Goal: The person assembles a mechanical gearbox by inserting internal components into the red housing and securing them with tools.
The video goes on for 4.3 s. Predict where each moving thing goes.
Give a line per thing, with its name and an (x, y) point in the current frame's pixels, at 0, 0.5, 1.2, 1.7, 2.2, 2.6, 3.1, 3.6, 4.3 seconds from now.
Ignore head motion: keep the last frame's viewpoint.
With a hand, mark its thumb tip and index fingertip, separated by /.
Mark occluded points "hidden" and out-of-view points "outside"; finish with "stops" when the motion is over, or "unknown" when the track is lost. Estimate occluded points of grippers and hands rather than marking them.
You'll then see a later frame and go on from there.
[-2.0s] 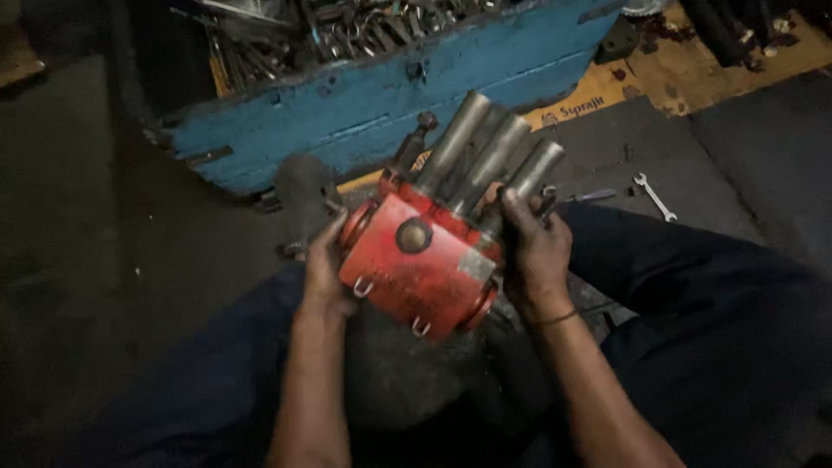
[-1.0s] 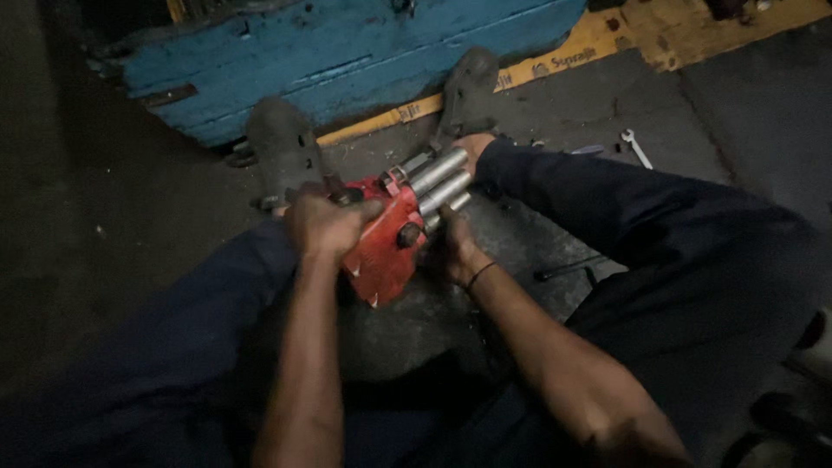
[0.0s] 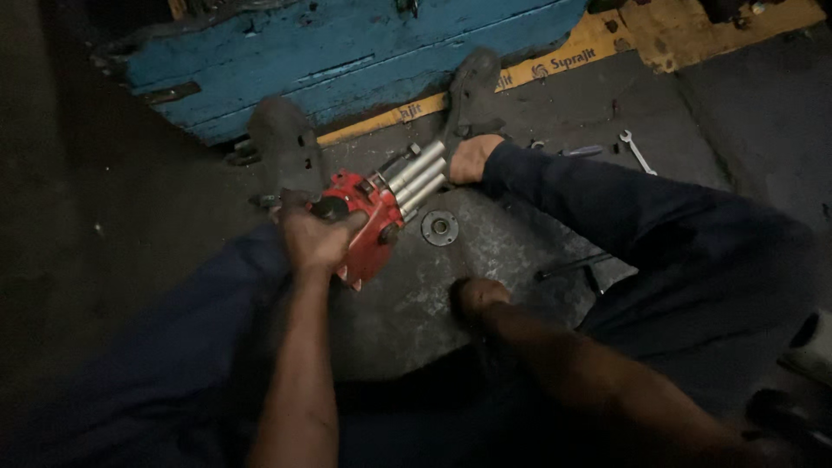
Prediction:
red gearbox housing with metal cylinders: (365, 224) (361, 224) (374, 201) (391, 198) (371, 200) (391, 202) (401, 209) (399, 207) (379, 220)
round metal flange disc: (439, 229) (439, 229) (439, 229) (439, 229) (439, 229) (439, 229) (439, 229) (507, 197) (642, 133)
left hand: (362, 216)/(314, 194) (363, 215)/(305, 207) (389, 185)/(314, 187) (402, 180)/(333, 154) (368, 186)/(317, 179) (404, 200)/(343, 199) (431, 225)/(368, 162) (429, 220)/(389, 157) (362, 248)/(354, 183)
right hand: (482, 301)/(487, 302) (471, 257)/(479, 254) (688, 147)/(685, 150) (567, 179)/(559, 180) (519, 220)/(524, 220) (436, 156)/(441, 152) (436, 156)/(440, 154) (434, 157)/(438, 157) (525, 142)/(522, 142)

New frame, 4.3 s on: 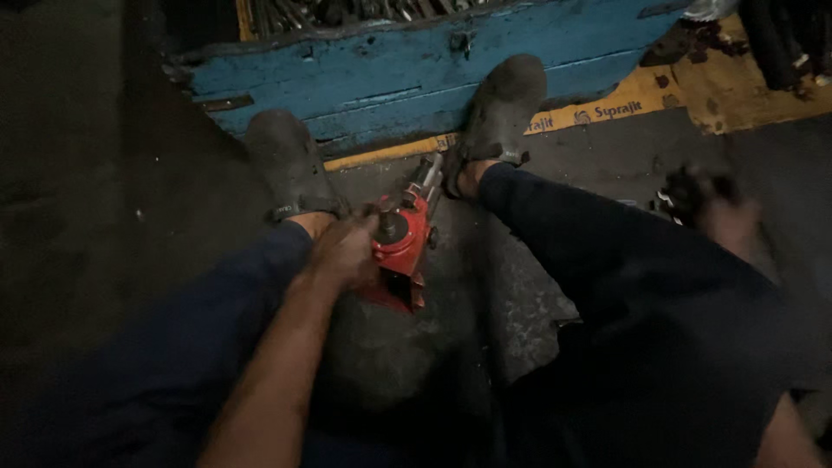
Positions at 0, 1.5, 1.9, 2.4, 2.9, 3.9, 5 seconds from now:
red gearbox housing with metal cylinders: (398, 250) (401, 249) (401, 239) (396, 245) (390, 248) (380, 239) (388, 213)
round metal flange disc: (681, 198) (559, 249) stops
T-handle socket wrench with dark grip: (632, 325) (632, 325) (632, 325) (632, 325) (632, 325) hidden (610, 315)
left hand: (376, 275)/(379, 210) (366, 204)/(357, 201) (358, 202)/(341, 196) (363, 209)/(346, 224) (352, 235)/(341, 243) (340, 233)/(341, 251) (345, 189)/(359, 205)
right hand: (557, 187)/(554, 187) (444, 275)/(463, 234) (413, 323)/(405, 318) (409, 326)/(410, 324) (426, 328)/(422, 310) (631, 336)/(631, 336) (765, 302)/(655, 391)

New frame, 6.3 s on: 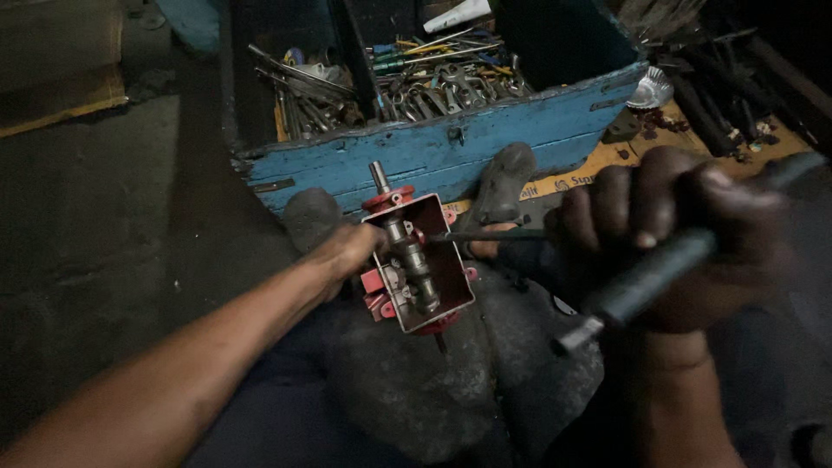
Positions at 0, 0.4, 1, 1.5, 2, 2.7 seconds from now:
T-handle socket wrench with dark grip: (611, 247) (569, 253) (582, 213) (548, 251) (571, 261) (580, 273)
right hand: (721, 178)/(656, 233) (673, 191)/(623, 252) (648, 138)/(594, 188) (664, 184)/(602, 240) (666, 189)/(611, 240) (656, 217)/(606, 257)

